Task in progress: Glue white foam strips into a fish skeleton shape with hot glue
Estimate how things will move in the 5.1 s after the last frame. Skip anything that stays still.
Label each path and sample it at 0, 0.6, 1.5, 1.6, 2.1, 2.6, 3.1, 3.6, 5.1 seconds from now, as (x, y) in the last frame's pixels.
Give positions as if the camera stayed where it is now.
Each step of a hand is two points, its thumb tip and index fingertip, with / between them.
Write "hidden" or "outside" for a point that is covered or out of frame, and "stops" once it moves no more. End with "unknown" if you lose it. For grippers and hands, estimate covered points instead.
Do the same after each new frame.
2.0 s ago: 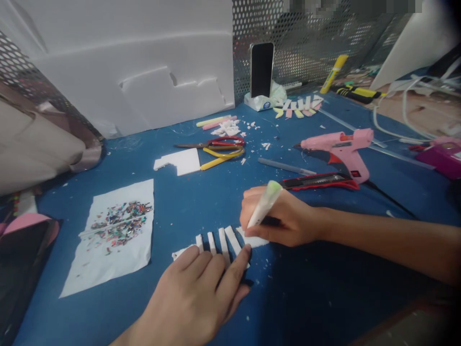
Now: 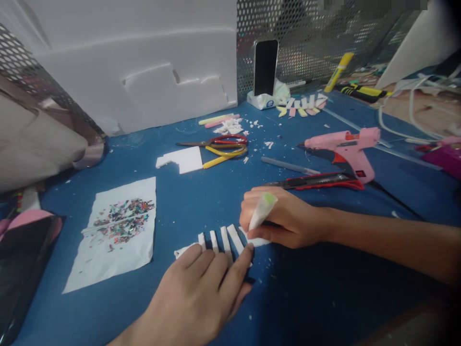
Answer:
white pen with green end: (261, 211) (269, 210) (278, 218) (279, 220) (282, 215) (269, 218) (266, 213) (268, 218) (268, 212)
right hand: (248, 237)/(251, 234) (247, 239)/(251, 237) (251, 237)/(263, 238) (252, 239)/(265, 239) (250, 236)/(260, 238) (247, 240)/(260, 240) stops

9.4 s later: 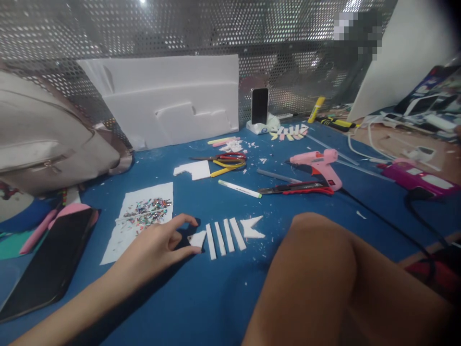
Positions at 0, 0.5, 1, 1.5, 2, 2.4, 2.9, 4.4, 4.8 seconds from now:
white and yellow foam fish skeleton: (227, 236) (224, 244) (233, 263) (228, 221) (229, 241) (229, 235) (227, 226) stops
left hand: (200, 245)/(195, 229) (200, 253)/(195, 244) (194, 279)/(193, 278) (180, 231)/(187, 228) (192, 263)/(194, 236) (194, 242)/(200, 233) (194, 193)/(201, 201) (194, 191)/(195, 189) (205, 201)/(201, 202)

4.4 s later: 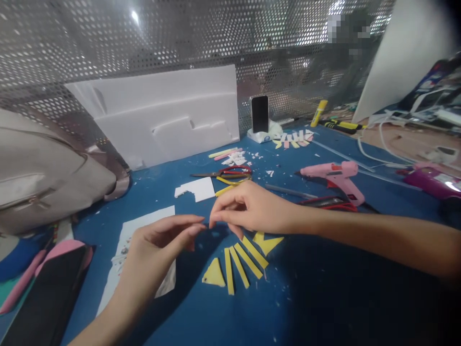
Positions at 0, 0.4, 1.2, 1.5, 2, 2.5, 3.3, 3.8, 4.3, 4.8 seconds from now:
left hand: (201, 228)/(202, 224) (215, 242)/(209, 241) (202, 234)/(200, 243) (209, 238)/(206, 235) (220, 253)/(215, 245) (220, 250)/(214, 254) (214, 243)/(210, 248) (211, 243)/(206, 247) (212, 244)/(202, 252) (208, 238)/(196, 231)
right hand: (213, 221)/(215, 232) (215, 235)/(218, 242) (213, 229)/(215, 234) (218, 231)/(217, 234) (215, 245)/(213, 246) (215, 245)/(213, 241) (225, 238)/(225, 240) (223, 242)/(222, 245) (222, 243)/(225, 245) (218, 243)/(216, 240)

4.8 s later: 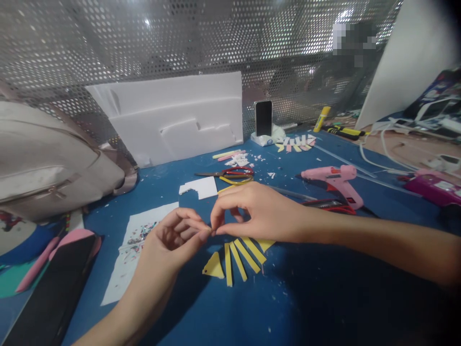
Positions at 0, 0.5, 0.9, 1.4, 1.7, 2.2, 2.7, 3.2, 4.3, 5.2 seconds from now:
left hand: (210, 228)/(200, 222) (209, 227)/(194, 224) (208, 228)/(195, 226) (203, 229)/(192, 227) (204, 228)/(192, 226) (205, 224)/(193, 220) (227, 245)/(204, 225) (231, 252)/(212, 218) (205, 225)/(200, 223) (189, 255)/(197, 249)
right hand: (220, 233)/(218, 231) (214, 233)/(213, 232) (211, 234)/(209, 233) (209, 242)/(207, 234) (208, 240)/(210, 232) (209, 225)/(213, 224) (206, 249)/(207, 241) (213, 259)/(217, 253) (209, 239)/(214, 229) (212, 241)/(211, 241)

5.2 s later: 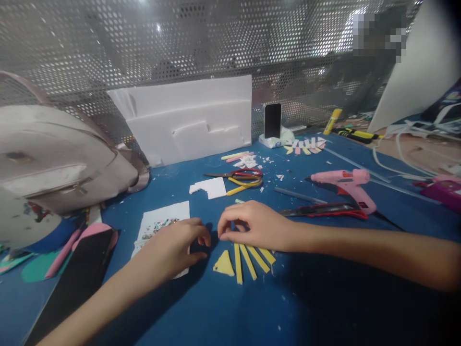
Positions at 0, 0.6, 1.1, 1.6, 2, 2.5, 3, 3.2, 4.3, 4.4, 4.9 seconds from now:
left hand: (200, 252)/(208, 247) (208, 236)/(212, 239) (212, 222)/(213, 226) (209, 221)/(208, 238) (221, 227)/(218, 226) (217, 224)/(213, 221) (215, 221)/(212, 221) (204, 210)/(201, 214) (234, 267)/(231, 268) (232, 265)/(224, 268) (225, 253)/(214, 259)
right hand: (224, 239)/(223, 239) (222, 236)/(222, 233) (228, 205)/(235, 214) (229, 201)/(237, 210) (229, 208)/(236, 216) (229, 208)/(235, 214) (230, 205)/(233, 211) (231, 201)/(234, 206) (230, 235)/(222, 234) (230, 234)/(220, 222) (225, 247)/(222, 242)

